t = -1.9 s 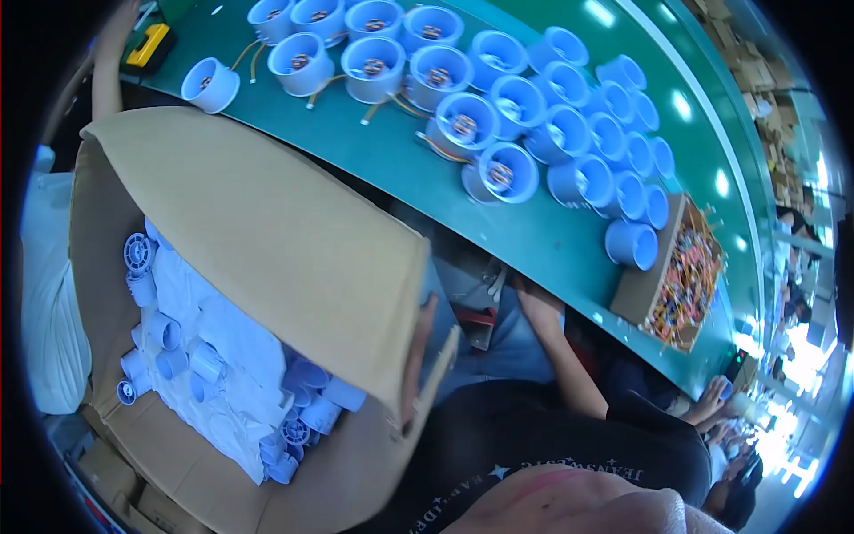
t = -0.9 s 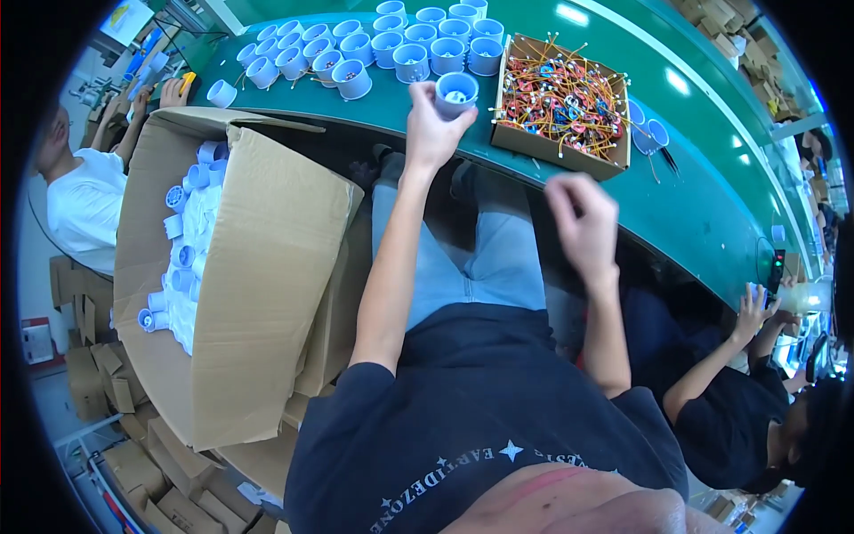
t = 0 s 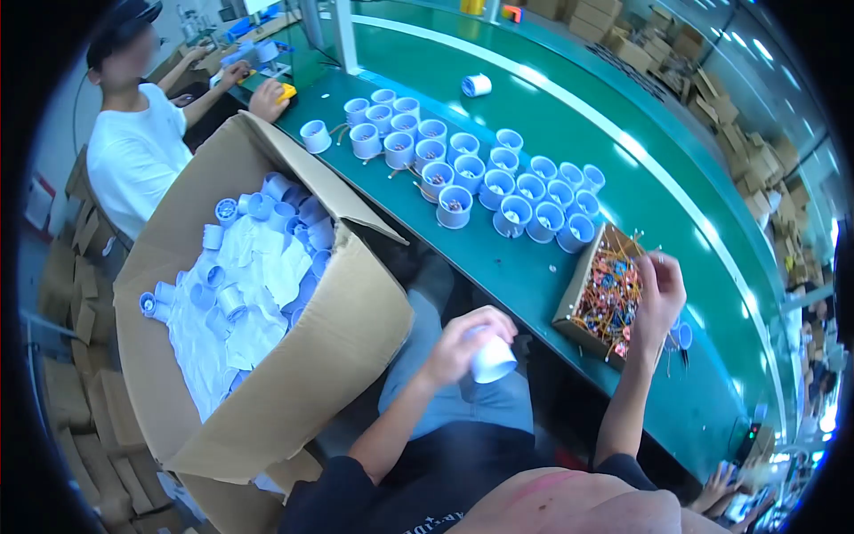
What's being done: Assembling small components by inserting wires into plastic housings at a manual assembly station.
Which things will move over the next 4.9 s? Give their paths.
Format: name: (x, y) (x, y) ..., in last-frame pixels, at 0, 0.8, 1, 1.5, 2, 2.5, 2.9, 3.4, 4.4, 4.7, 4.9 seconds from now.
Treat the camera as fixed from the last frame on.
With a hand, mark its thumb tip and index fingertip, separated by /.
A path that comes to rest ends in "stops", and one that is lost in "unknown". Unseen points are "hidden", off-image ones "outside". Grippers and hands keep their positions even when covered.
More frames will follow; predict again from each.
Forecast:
pale blue cylindrical plastic housing: (491, 358) (547, 357) (527, 266) (523, 274) (526, 245) stops
small round component with orange wire: hidden (586, 323) (603, 328) (585, 344) (573, 336) (539, 342) (380, 368) (381, 363) (383, 355) stops
black smartphone: hidden hidden hidden hidden hidden hidden hidden hidden (383, 484) (346, 486) (321, 466)
left hand: (483, 338)/(499, 338) (561, 335)/(560, 328) (515, 246)/(513, 247) (518, 264)/(505, 260) (534, 265)/(509, 241) (438, 372)/(425, 355) (408, 460)/(408, 451) (414, 438)/(418, 426) (368, 510)/(362, 498) (368, 505)/(346, 482) (332, 481)/(318, 456)
right hand: (641, 260)/(644, 255) (590, 308)/(588, 301) (626, 301)/(611, 303) (593, 335)/(582, 339) (568, 337)/(561, 341) (534, 346)/(535, 349) (382, 366)/(384, 359) (384, 364)/(389, 353) (380, 355)/(384, 343) stops

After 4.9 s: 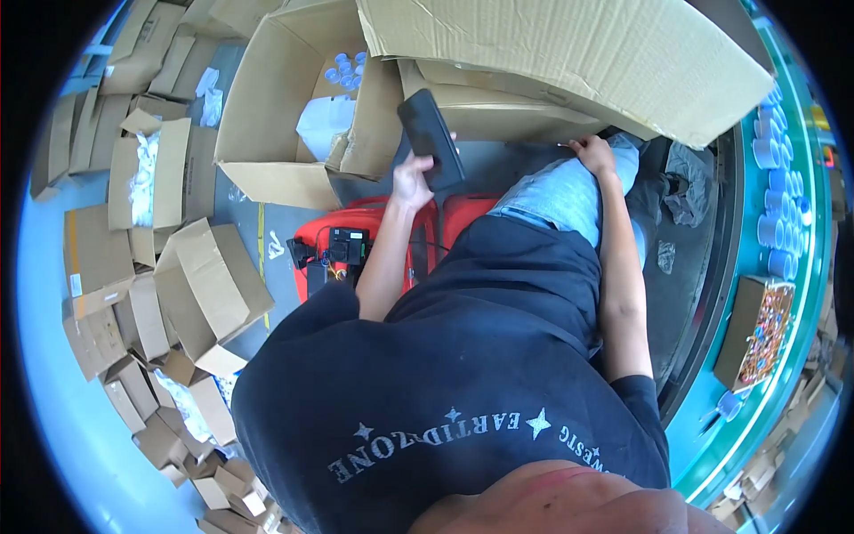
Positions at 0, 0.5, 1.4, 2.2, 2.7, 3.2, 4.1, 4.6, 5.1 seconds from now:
small round component with orange wire: (570, 144) (576, 150) (578, 151) (569, 208) hidden hidden hidden hidden hidden
black smartphone: (431, 139) (449, 121) (457, 140) (545, 217) (529, 218) (526, 214) (547, 225) (544, 232) hidden
left hand: (425, 159)/(437, 132) (418, 106)/(457, 100) (418, 118)/(473, 116) (541, 251)/(549, 217) (527, 237)/(525, 208) (514, 228)/(525, 199) (545, 234)/(563, 202) (534, 257)/(552, 190) (488, 250)/(510, 206)
right hand: (568, 140)/(576, 143) (576, 146)/(584, 154) (579, 146)/(588, 155) (559, 211)/(568, 208) (560, 219)/(559, 212) (554, 218)/(553, 206) (579, 213)/(582, 211) (591, 215)/(597, 233) (639, 284)/(630, 291)

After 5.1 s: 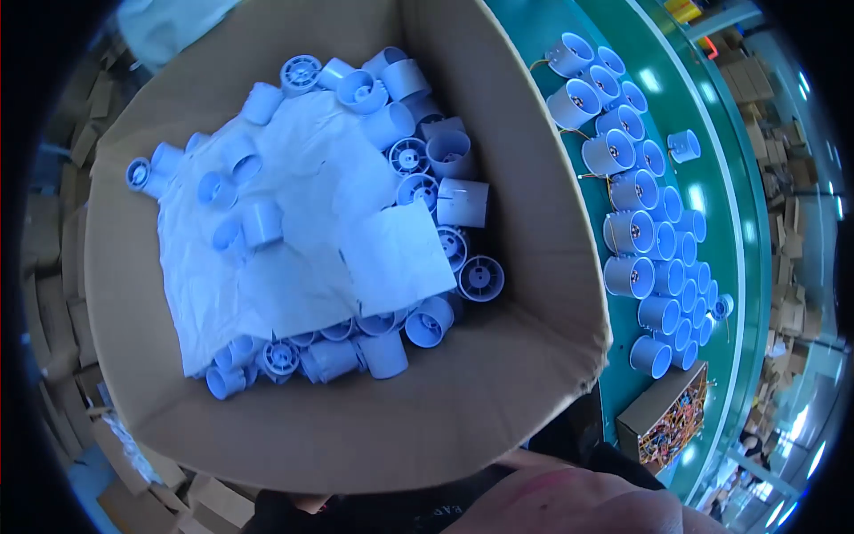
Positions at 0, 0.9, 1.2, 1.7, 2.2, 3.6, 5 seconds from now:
pale blue cylindrical plastic housing: (651, 356) (651, 356) (651, 356) (654, 350) (608, 410) (605, 392) (573, 402)
small round component with orange wire: hidden hidden hidden (663, 477) (619, 463) (613, 446) (589, 429)
left hand: (395, 471)/(395, 421) (398, 439)/(389, 399) (423, 439)/(432, 412) (644, 356)/(660, 330) (601, 418)/(622, 385) (597, 402)/(618, 367) (564, 359)/(592, 377)
right hand: (517, 458)/(518, 454) (403, 447)/(414, 444) (522, 423)/(529, 402) (653, 469)/(677, 466) (611, 452)/(634, 461) (599, 436)/(623, 443) (582, 432)/(605, 433)

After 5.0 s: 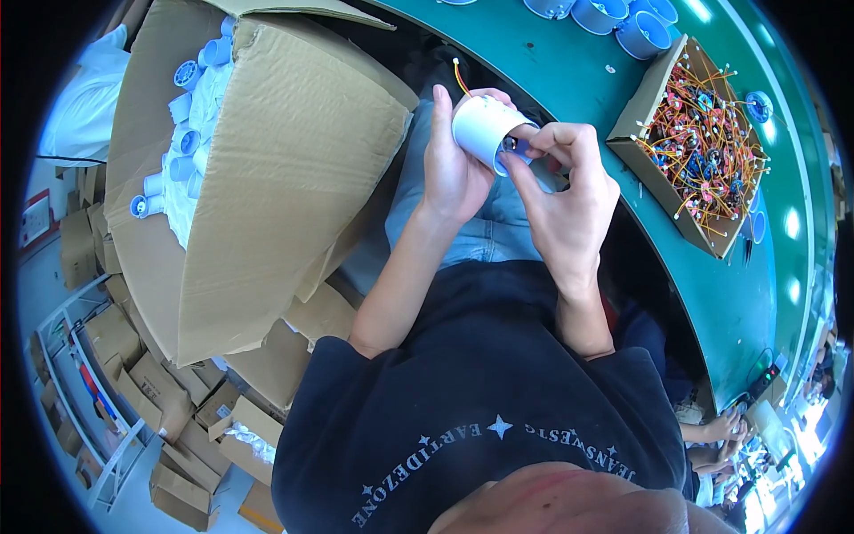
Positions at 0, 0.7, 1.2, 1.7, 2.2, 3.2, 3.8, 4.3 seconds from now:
pale blue cylindrical plastic housing: (491, 132) (483, 134) (479, 130) (470, 119) (469, 100) (502, 128) (500, 91) outside
small round component with orange wire: (510, 144) (493, 142) (487, 134) (477, 116) (467, 101) hidden (498, 88) outside
left hand: (438, 92)/(496, 95) (454, 91)/(496, 87) (446, 84)/(491, 83) (417, 73)/(469, 77) (421, 56)/(466, 44) (509, 130)/(489, 88) (474, 67)/(483, 41) outside
right hand: (511, 157)/(538, 139) (498, 151)/(518, 125) (487, 146)/(509, 108) (483, 131)/(515, 92) (481, 140)/(516, 86) (497, 168)/(500, 113) (496, 120)/(511, 59) (450, 1)/outside

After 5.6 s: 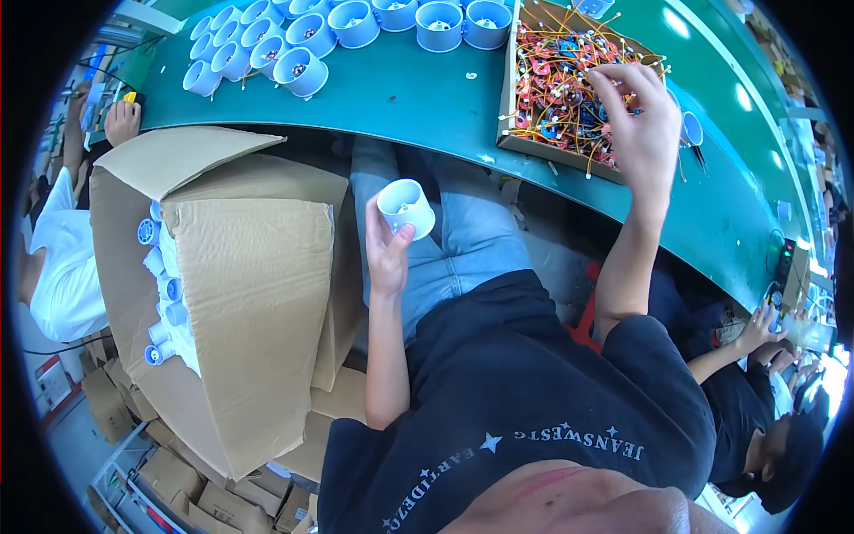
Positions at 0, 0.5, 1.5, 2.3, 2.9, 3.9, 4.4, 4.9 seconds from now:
pale blue cylindrical plastic housing: (406, 210) (410, 211) (378, 212) (400, 195) (401, 180) (390, 181) (381, 194) (397, 197)
small round component with orange wire: hidden (605, 80) (408, 206) hidden hidden (409, 197) (409, 189) (407, 205)
left hand: (415, 220)/(393, 185) (373, 217)/(420, 191) (327, 201)/(392, 165) (393, 188)/(378, 154) (386, 191)/(384, 172) (359, 166)/(387, 153) (337, 174)/(376, 155) (360, 165)/(400, 161)
right hand: (585, 88)/(590, 74) (601, 72)/(604, 70) (424, 210)/(410, 196) (424, 195)/(413, 192) (431, 176)/(432, 142) (408, 201)/(416, 166) (419, 194)/(420, 175) (422, 200)/(418, 190)

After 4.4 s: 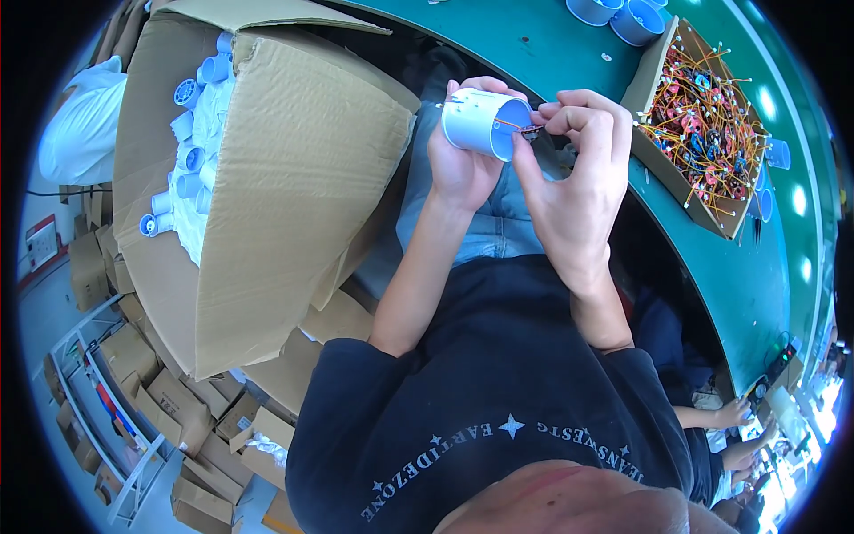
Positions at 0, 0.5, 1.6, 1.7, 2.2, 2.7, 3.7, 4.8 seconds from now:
pale blue cylindrical plastic housing: (486, 124) (503, 134) (501, 127) (499, 128) (500, 125) (500, 128) (508, 148) (509, 120)
small round component with orange wire: (530, 131) (521, 145) (514, 124) (511, 126) (506, 131) (505, 133) (514, 155) (499, 70)
left hand: (442, 86)/(496, 84) (473, 87)/(520, 101) (465, 80)/(516, 93) (462, 80)/(515, 92) (463, 78)/(518, 92) (455, 80)/(513, 98) (468, 77)/(532, 116) (512, 126)/(493, 83)
right hand: (532, 141)/(554, 122) (534, 148)/(547, 135) (534, 141)/(544, 127) (522, 147)/(531, 126) (508, 146)/(528, 120) (510, 144)/(537, 119) (524, 186)/(536, 141) (503, 165)/(513, 103)

